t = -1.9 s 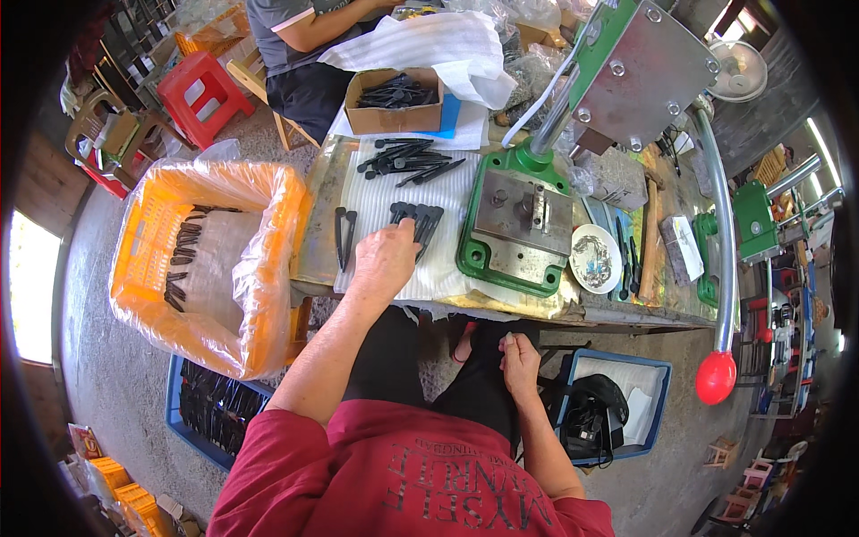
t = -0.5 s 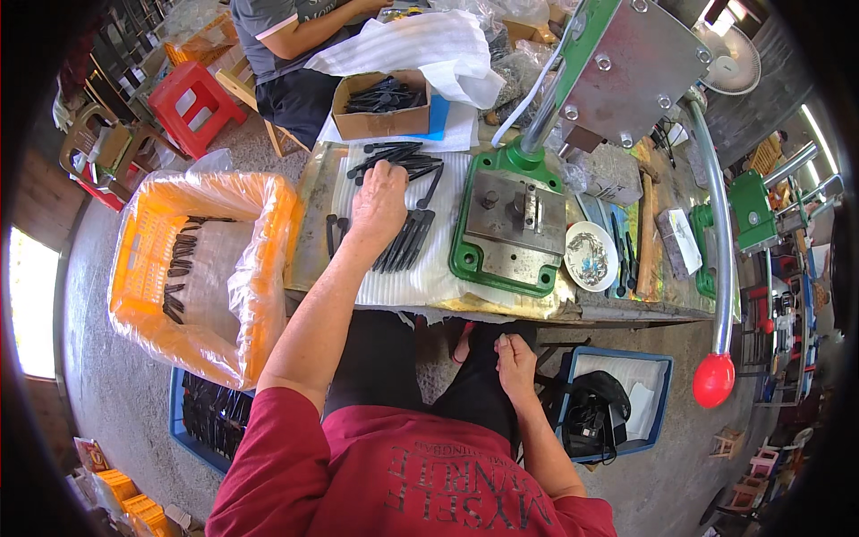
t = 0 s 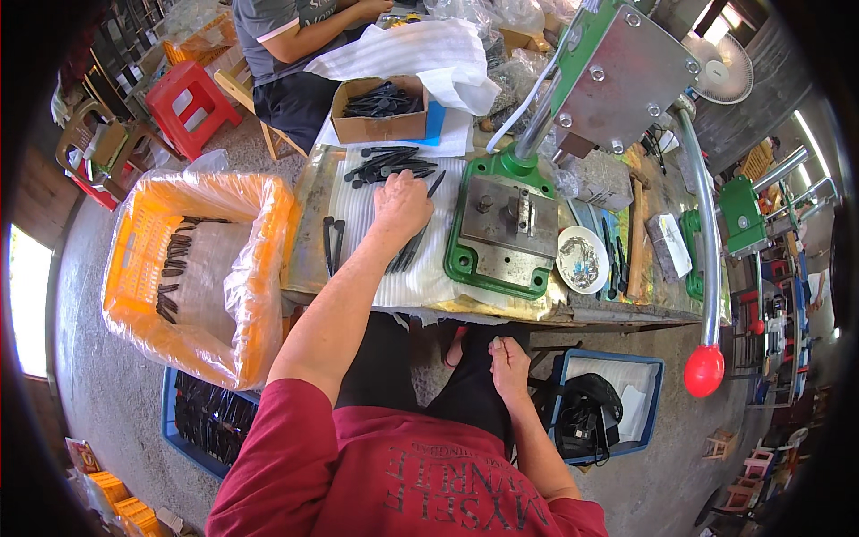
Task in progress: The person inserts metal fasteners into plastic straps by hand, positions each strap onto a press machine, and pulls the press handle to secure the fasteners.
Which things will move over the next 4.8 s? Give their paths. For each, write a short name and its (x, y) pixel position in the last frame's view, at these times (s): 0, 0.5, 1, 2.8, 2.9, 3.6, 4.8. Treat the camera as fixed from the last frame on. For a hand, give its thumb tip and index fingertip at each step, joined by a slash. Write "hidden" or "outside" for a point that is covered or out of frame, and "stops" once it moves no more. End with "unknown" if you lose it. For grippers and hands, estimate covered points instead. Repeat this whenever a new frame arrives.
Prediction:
black plastic strap: (431, 191) (466, 260) (488, 315) (482, 303) (482, 303) (484, 299) (484, 291)
small metal fastener: hidden hidden hidden hidden hidden (584, 255) (503, 323)
left hand: (421, 200)/(417, 194) (429, 267)/(429, 258) (465, 318)/(468, 298) (467, 313)/(471, 314) (467, 313)/(471, 314) (470, 308)/(473, 309) (482, 292)/(492, 292)
right hand: (498, 340)/(494, 347) (512, 327)/(507, 322) (513, 322)/(504, 324) (569, 272)/(568, 266) (570, 272)/(568, 267) (583, 259)/(589, 251) (508, 322)/(521, 314)

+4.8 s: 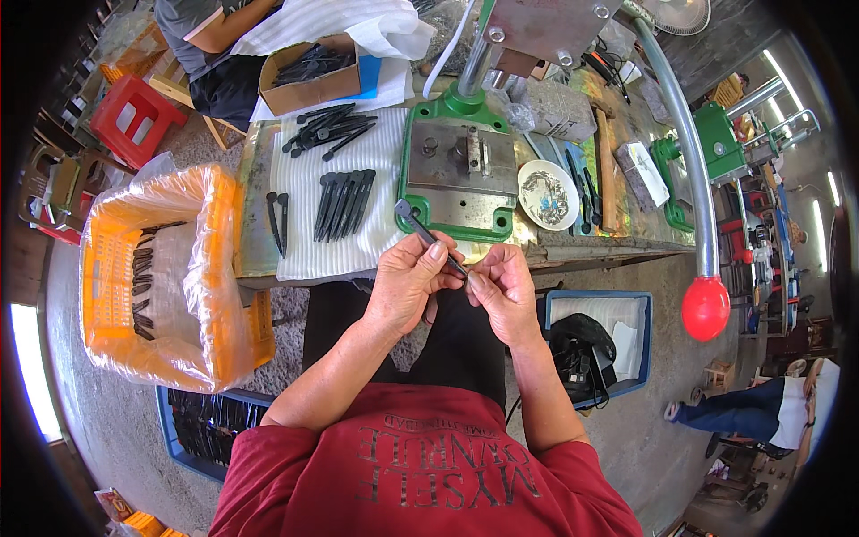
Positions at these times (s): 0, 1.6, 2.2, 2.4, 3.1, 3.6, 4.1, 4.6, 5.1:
black plastic strap: (432, 242) (402, 130) (448, 117) (446, 117) (466, 122) (474, 130) stops
steel press handle with red knob: (697, 168) (697, 168) (697, 168) (697, 168) (697, 168) (697, 168) (686, 149) (696, 146) (618, 140)
left hand: (439, 244)/(451, 242) (420, 140)/(423, 139) (460, 127)/(459, 125) (458, 127)/(458, 124) (467, 130)/(468, 125) (474, 137)/(472, 128) stops
right hand: (474, 273)/(486, 262) (484, 283)/(486, 275) (488, 293)/(489, 287) (486, 295)/(487, 289) (487, 295)/(487, 291) (546, 280)/(544, 274) (715, 351)/(718, 284) (759, 290)/(717, 295) (554, 245)/(570, 253)

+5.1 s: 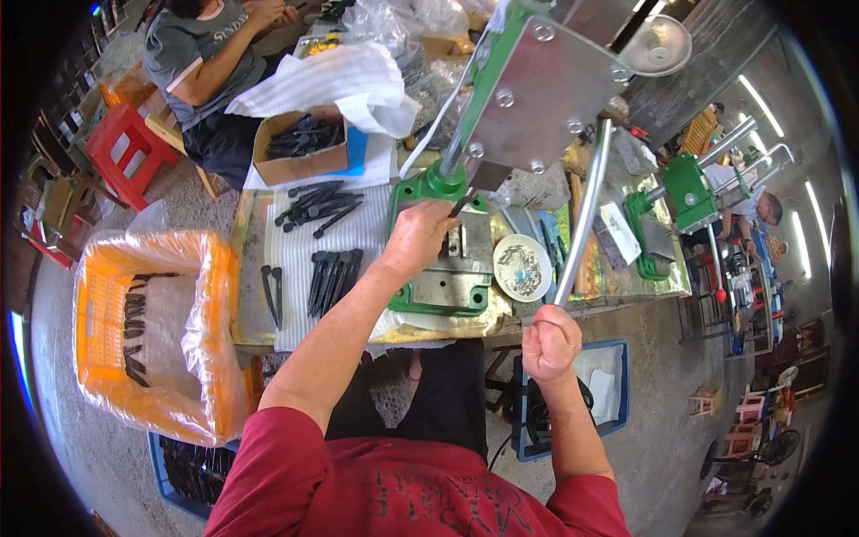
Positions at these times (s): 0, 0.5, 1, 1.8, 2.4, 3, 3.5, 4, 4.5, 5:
black plastic strap: (456, 209) (461, 211) (466, 213) (440, 193) (390, 218) (362, 239) (327, 265) (322, 272) (320, 282) hidden
black plastic strap: hidden hidden hidden hidden (337, 221) (337, 221) (337, 221) (337, 221) (341, 214) (365, 257)
steel press handle with red knob: (587, 222) (647, 238) (604, 221) (633, 243) (642, 241) (647, 247) stops
right hand: (525, 323)/(539, 330) (658, 362)/(644, 370) (559, 338)/(571, 348) (609, 378)/(610, 369) (668, 413)/(681, 347) (479, 351)/(468, 353) (460, 354)/(455, 358) stops

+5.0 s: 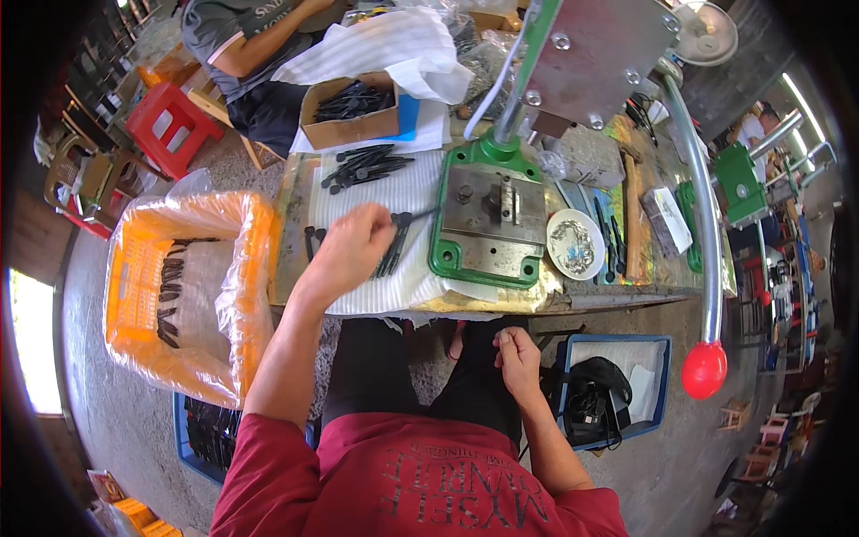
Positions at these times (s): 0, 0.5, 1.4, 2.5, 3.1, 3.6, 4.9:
black plastic strap: (413, 217) (486, 328) (466, 308) (460, 309) (459, 311) (450, 279) (455, 280)
small metal fastener: hidden hidden hidden hidden hidden (548, 270) (488, 311)
left hand: (390, 228)/(382, 225) (466, 335)/(469, 321) (472, 315)/(476, 312) (465, 319)/(469, 316) (465, 318)/(468, 315) (458, 284)/(465, 282) unknown
right hand: (506, 333)/(501, 333) (516, 331)/(510, 328) (566, 254)/(567, 251) (567, 257)/(569, 255) (577, 247)/(579, 245) (550, 269)/(556, 263) (492, 310)/(505, 301)

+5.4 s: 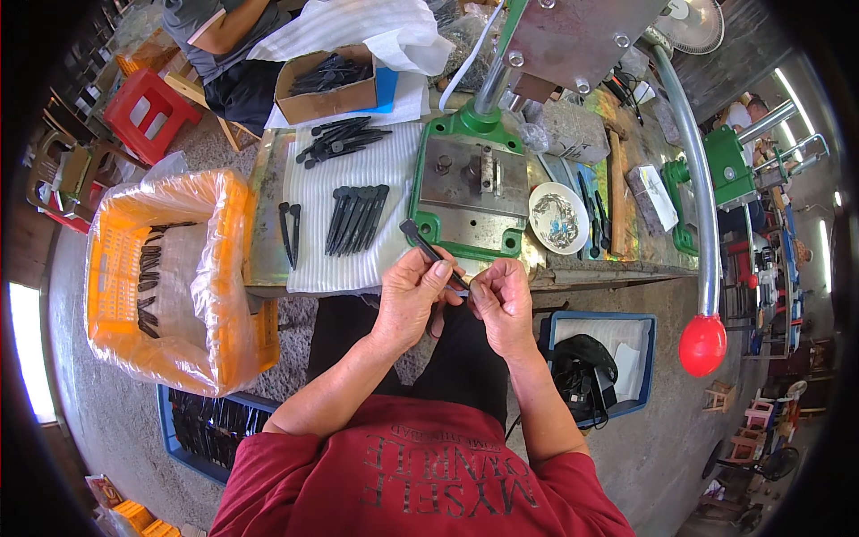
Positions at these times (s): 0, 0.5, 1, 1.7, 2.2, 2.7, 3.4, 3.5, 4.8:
black plastic strap: (435, 256) (435, 257) (422, 251) (420, 177) (466, 134) (467, 134) (488, 149) (488, 146) (503, 150)
steel press handle with red knob: (705, 192) (705, 192) (705, 192) (705, 192) (705, 192) (705, 192) (705, 192) (705, 192) (653, 165)
left hand: (444, 261)/(452, 260) (445, 263)/(452, 260) (432, 253)/(436, 249) (434, 184)/(437, 180) (473, 145)/(475, 143) (474, 145)/(475, 142) (484, 156)/(484, 148) (485, 154)/(484, 145) (491, 164)/(492, 150)
right hand: (473, 283)/(487, 274) (476, 276)/(491, 271) (472, 275)/(484, 268) (489, 267)/(502, 258) (494, 296)/(503, 289) (493, 299)/(502, 293) (580, 300)/(581, 293) (620, 298)/(619, 286) (579, 281)/(586, 289)

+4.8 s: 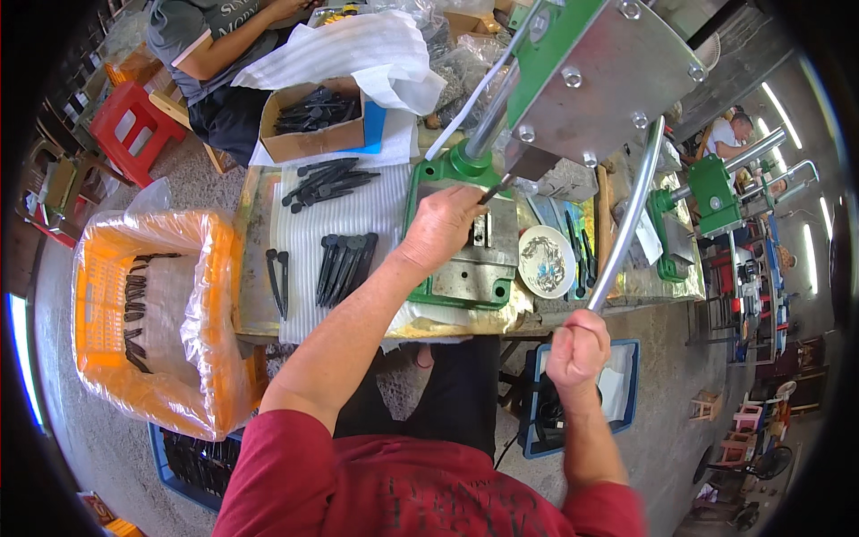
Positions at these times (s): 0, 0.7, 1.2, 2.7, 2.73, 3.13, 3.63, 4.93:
black plastic strap: (485, 199) (468, 195) (461, 182) (382, 231) (381, 233) (361, 241) (343, 246) (327, 262)
steel press handle with red knob: (634, 217) (654, 230) (672, 241) (675, 249) (676, 249) (673, 240) (674, 237) (680, 230)
left hand: (473, 214)/(474, 199) (466, 208)/(467, 194) (465, 194)/(466, 188) (391, 238)/(399, 234) (389, 239)/(397, 236) (369, 248)/(378, 246) (351, 253)/(358, 250) (340, 275)/(327, 264)
right hand: (558, 329)/(565, 337) (619, 368)/(625, 373) (656, 378)/(651, 379) (685, 393)/(658, 382) (687, 394)/(659, 382) (685, 408)/(682, 361) (696, 418)/(716, 342) (528, 342)/(529, 325)

